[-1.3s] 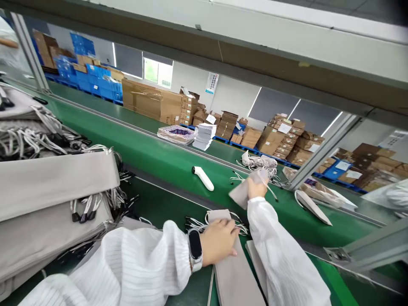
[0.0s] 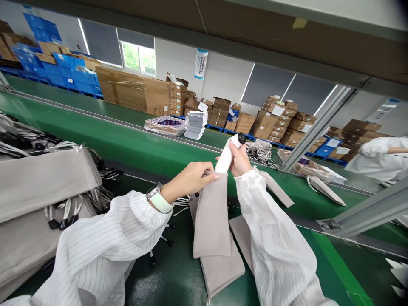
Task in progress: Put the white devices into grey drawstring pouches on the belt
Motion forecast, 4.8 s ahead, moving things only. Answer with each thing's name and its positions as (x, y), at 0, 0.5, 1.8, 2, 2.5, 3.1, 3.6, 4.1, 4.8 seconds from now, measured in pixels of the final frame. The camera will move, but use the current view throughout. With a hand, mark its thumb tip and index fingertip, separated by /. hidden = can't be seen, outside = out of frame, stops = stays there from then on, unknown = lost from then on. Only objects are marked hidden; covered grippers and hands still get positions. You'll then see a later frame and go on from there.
grey drawstring pouch: (212, 215) (192, 197) hidden hidden hidden hidden hidden hidden hidden
bundle of grey pouches: (45, 180) (45, 180) outside outside (37, 270) outside outside outside (110, 301)
left hand: (219, 177)/(209, 180) (206, 160)/(201, 161) (89, 173)/(76, 149) (48, 189)/(14, 170) (79, 238)/(53, 201) (192, 247)/(196, 213) (147, 228)/(168, 220) (125, 231)/(138, 221) (124, 216)/(141, 206)
right hand: (227, 142)/(232, 140) (224, 147)/(214, 157) (226, 165)/(228, 156) (186, 206)/(184, 191) (158, 259)/(164, 170) (226, 239)/(210, 195) (249, 222)/(233, 205) (243, 218)/(235, 211) (266, 234)/(257, 225)

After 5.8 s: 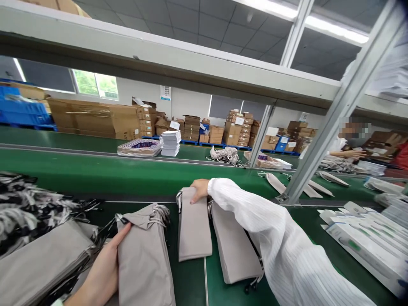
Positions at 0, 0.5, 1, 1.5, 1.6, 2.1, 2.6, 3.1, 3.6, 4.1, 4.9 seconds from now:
bundle of grey pouches: (144, 259) (148, 273) (152, 284) (162, 285) (160, 291) (159, 263) (171, 276) (168, 235) (168, 241) (164, 249) (164, 249)
left hand: (139, 229)/(144, 225) (151, 231)/(155, 226) (161, 245)/(159, 245) (166, 242)/(160, 248) (167, 251)/(160, 257) (148, 258)/(162, 244) (181, 249)/(174, 228) (175, 241)/(163, 240) (139, 301)/(144, 277) (146, 251)/(145, 253) (195, 201)/(191, 200)
right hand: (190, 207)/(191, 199) (159, 238)/(154, 203) (169, 226)/(165, 222) (171, 239)/(176, 224) (175, 224)/(185, 218) (181, 192)/(165, 222) (199, 226)/(180, 214) (151, 208)/(163, 200) (151, 217)/(164, 203) (163, 197)/(167, 188) (199, 196)/(194, 196)

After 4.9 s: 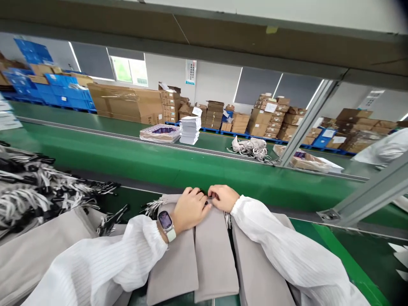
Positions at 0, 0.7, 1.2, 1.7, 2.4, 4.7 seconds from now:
thick stack of grey pouches: (41, 247) (41, 247) (1, 281) outside (216, 301) (211, 259)
left hand: (210, 204)/(206, 200) (205, 216)/(202, 206) (19, 290)/(51, 224) outside/(14, 244) outside (114, 285)/(119, 250)
right hand: (216, 197)/(210, 195) (218, 201)/(223, 201) (219, 203)/(225, 202) (203, 212)/(201, 191) (196, 279)/(196, 230) (196, 216)/(202, 206)

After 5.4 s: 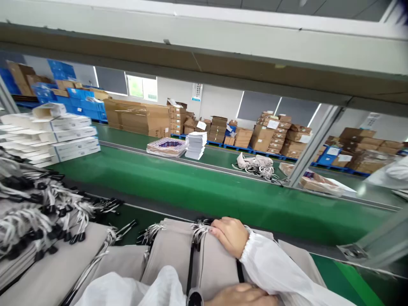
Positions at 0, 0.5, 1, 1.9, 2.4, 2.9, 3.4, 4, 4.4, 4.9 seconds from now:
right hand: (209, 229)/(213, 232) (219, 228)/(214, 223) (259, 179)/(257, 173) (256, 176)/(250, 170) outside (240, 216)/(235, 216) (230, 239)/(224, 231) (226, 238)/(224, 231) (224, 238)/(220, 232) (224, 237)/(220, 220)

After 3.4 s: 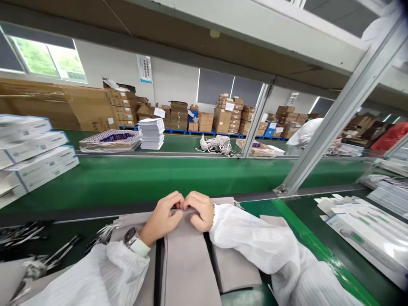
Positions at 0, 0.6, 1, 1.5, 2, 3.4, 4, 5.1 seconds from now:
left hand: (179, 210)/(182, 211) (181, 209)/(180, 209) (187, 218)/(184, 217) (188, 217)/(182, 217) (184, 215)/(177, 214) (180, 214)/(181, 210) (180, 214)/(182, 211) (186, 210)/(171, 219)
right hand: (194, 215)/(188, 210) (192, 215)/(189, 210) (190, 215)/(186, 212) (189, 215)/(181, 201) (190, 212)/(188, 210) (194, 213)/(186, 209) (189, 218)/(189, 208) (180, 222)/(182, 216)

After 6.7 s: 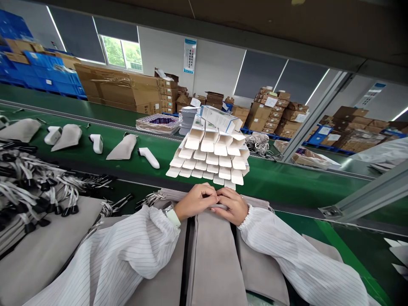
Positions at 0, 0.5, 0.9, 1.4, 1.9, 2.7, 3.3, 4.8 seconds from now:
white handheld device: (149, 157) (149, 157) (149, 157) (149, 157) (179, 161) (236, 157) hidden hidden
grey drawstring pouch: hidden hidden hidden (217, 249) (217, 249) (217, 237) (210, 223) (243, 176)
left hand: (219, 198)/(213, 208) (220, 198)/(215, 208) (220, 197)/(212, 207) (211, 212)/(210, 211) (217, 215)/(213, 210) (217, 194)/(214, 196) (209, 171)/(204, 176) (203, 198)/(209, 202)
right hand: (212, 211)/(214, 204) (212, 211)/(214, 204) (212, 210)/(214, 204) (227, 170)/(225, 170) (183, 168)/(181, 156) (237, 150)/(249, 132) (218, 161)/(211, 166) (242, 172)/(247, 166)

